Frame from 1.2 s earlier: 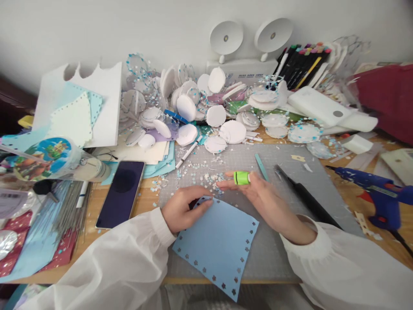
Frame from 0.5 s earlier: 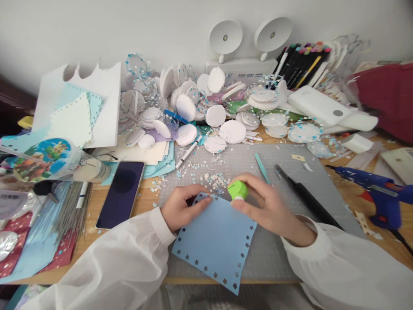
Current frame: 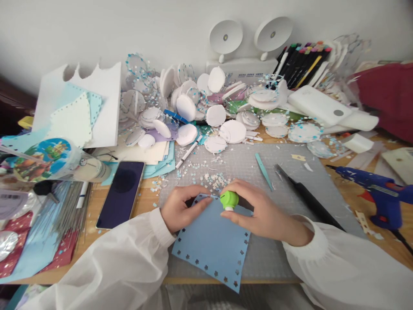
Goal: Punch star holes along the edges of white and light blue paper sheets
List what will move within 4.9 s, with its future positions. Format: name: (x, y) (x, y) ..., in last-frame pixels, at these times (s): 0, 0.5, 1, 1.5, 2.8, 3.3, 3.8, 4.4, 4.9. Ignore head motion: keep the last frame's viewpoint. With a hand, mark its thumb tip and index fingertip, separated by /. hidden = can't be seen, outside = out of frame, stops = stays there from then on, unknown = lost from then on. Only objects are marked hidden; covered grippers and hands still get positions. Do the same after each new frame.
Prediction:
light blue paper sheet: (213, 243) (214, 242) (213, 243) (211, 247) (210, 244) (211, 240) (213, 233) (217, 237) (217, 237)
green star hole punch: (229, 201) (227, 206) (227, 207) (223, 210) (223, 206) (225, 203) (224, 204) (220, 211) (219, 212)
teal tweezers: (264, 171) (264, 171) (264, 171) (264, 171) (264, 171) (264, 171) (264, 171) (264, 171) (254, 168)
left hand: (211, 199)/(213, 199) (212, 201)/(214, 201) (214, 205)/(216, 202) (228, 232)/(224, 202) (219, 216)/(224, 196) (212, 202)/(215, 200) (213, 205)/(214, 200) (221, 221)/(220, 204) (219, 222)/(221, 206)
right hand: (223, 213)/(222, 199) (222, 219)/(220, 204) (222, 215)/(221, 205) (222, 215)/(219, 210) (218, 218)/(218, 207) (219, 215)/(217, 199) (220, 212)/(223, 200) (252, 172)/(253, 167) (260, 166)/(260, 167)

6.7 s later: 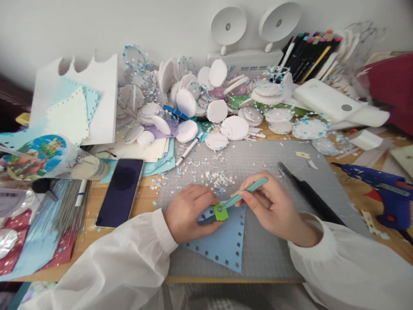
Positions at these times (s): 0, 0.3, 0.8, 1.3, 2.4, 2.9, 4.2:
green star hole punch: (221, 213) (220, 213) (221, 213) (221, 213) (212, 197) (220, 197) (230, 194)
teal tweezers: (246, 192) (243, 188) (242, 184) (252, 170) (252, 161) (245, 159) (245, 159)
left hand: (222, 221)/(219, 207) (223, 221)/(220, 207) (223, 223)/(220, 207) (224, 222)/(220, 207) (213, 191)/(211, 198) (216, 195)/(217, 203) (214, 194)/(216, 192)
right hand: (242, 194)/(245, 193) (240, 186)/(245, 188) (237, 181)/(242, 186) (250, 170)/(253, 170) (263, 166)/(247, 157) (224, 211)/(219, 189) (225, 209)/(223, 186)

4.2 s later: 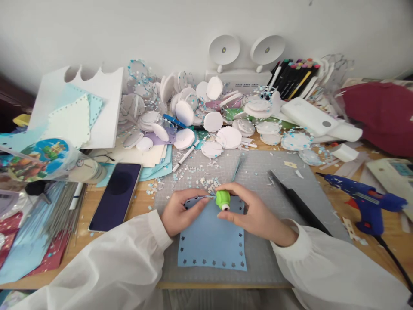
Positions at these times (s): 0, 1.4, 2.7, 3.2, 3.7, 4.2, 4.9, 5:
light blue paper sheet: (212, 235) (213, 240) (207, 256) (213, 255) (211, 244) (208, 241) (207, 236) (206, 237)
green star hole punch: (223, 200) (224, 204) (215, 220) (215, 217) (219, 207) (219, 204) (228, 195) (227, 197)
left hand: (208, 199)/(210, 198) (210, 203)/(215, 202) (221, 234)/(209, 220) (223, 239)/(207, 217) (212, 214)/(211, 207) (206, 205)/(211, 205) (203, 203)/(207, 205) (203, 202)/(207, 205)
right hand: (219, 214)/(217, 191) (218, 213)/(219, 203) (216, 222)/(213, 222) (216, 221)/(213, 219) (213, 219)/(214, 205) (214, 216)/(213, 198) (224, 205)/(225, 188) (222, 209)/(224, 191)

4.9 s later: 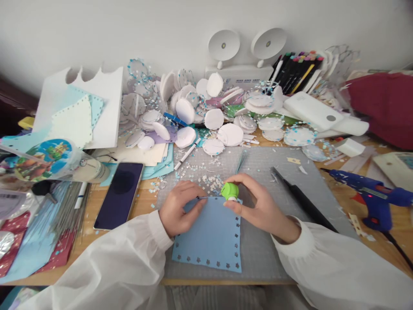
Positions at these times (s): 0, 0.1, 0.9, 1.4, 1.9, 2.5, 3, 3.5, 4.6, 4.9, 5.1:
light blue paper sheet: (209, 233) (208, 233) (207, 232) (207, 231) (206, 233) (212, 237) (211, 248) (210, 250) (210, 238) stops
green star hole punch: (230, 192) (229, 194) (225, 198) (226, 199) (225, 202) (226, 199) (224, 209) (223, 213) (223, 203) stops
left hand: (205, 200)/(209, 202) (204, 200)/(208, 202) (203, 199)/(209, 202) (203, 199)/(209, 200) (204, 200)/(209, 201) (215, 212)/(220, 198) (231, 222)/(214, 202) (225, 222)/(211, 208) (214, 208)/(213, 202) (209, 203)/(212, 204) (208, 203)/(212, 203)
right hand: (226, 202)/(227, 185) (224, 206)/(226, 188) (222, 211)/(220, 192) (221, 210)/(219, 195) (220, 214)/(219, 198) (222, 207)/(220, 198) (221, 213)/(225, 211) (223, 216)/(225, 216) (218, 211)/(217, 200) (216, 216)/(215, 200) (216, 216)/(214, 200)

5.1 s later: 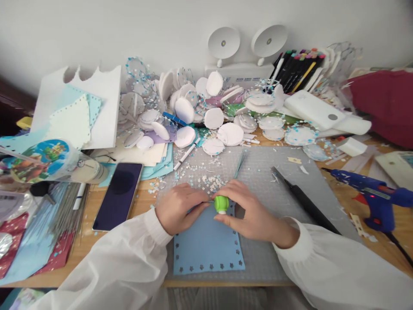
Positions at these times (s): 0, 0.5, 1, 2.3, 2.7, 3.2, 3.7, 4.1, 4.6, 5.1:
green star hole punch: (221, 204) (222, 203) (220, 206) (218, 210) (219, 211) (220, 218) stops
teal tweezers: (239, 164) (239, 164) (239, 164) (249, 173) (255, 187) (244, 197) (241, 194) (245, 198) (237, 190) (241, 182)
left hand: (208, 204)/(211, 204) (208, 205)/(210, 207) (217, 216)/(213, 201) (214, 218)/(215, 203) (218, 219)/(217, 206) (216, 224)/(214, 213) stops
right hand: (216, 217)/(214, 201) (217, 215)/(218, 195) (220, 213)/(218, 210) (242, 177)/(242, 174) (247, 193)/(247, 190) (237, 206)/(234, 203) (235, 201)/(232, 200) (237, 206)/(233, 205) (231, 196)/(233, 197) (236, 182)/(238, 183)

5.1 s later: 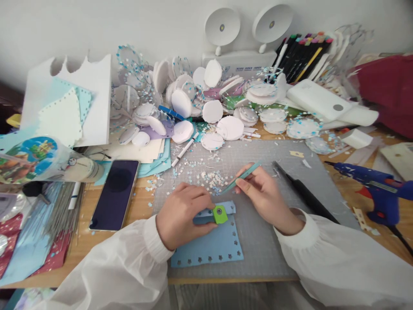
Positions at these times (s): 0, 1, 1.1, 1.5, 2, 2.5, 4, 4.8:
light blue paper sheet: (208, 239) (213, 240) (212, 240) (210, 235) (205, 235) (204, 235) (210, 256) (211, 241)
green star hole punch: (220, 214) (218, 205) (218, 205) (227, 195) (224, 198) (226, 200) (223, 210) (210, 209)
teal tweezers: (241, 177) (252, 169) (252, 169) (252, 169) (252, 169) (252, 169) (252, 169) (245, 164)
left hand: (217, 221)/(213, 212) (217, 209)/(213, 201) (216, 207)/(214, 202) (206, 197)/(212, 198) (206, 198)/(212, 199) (208, 199)/(213, 201) (230, 226)/(212, 211) (220, 223)/(208, 201)
right hand: (236, 178)/(238, 179) (225, 223)/(219, 187) (219, 225)/(213, 198) (226, 207)/(223, 190) (222, 214)/(220, 194) (222, 213)/(219, 199) (225, 216)/(223, 212) (241, 174)/(243, 163)

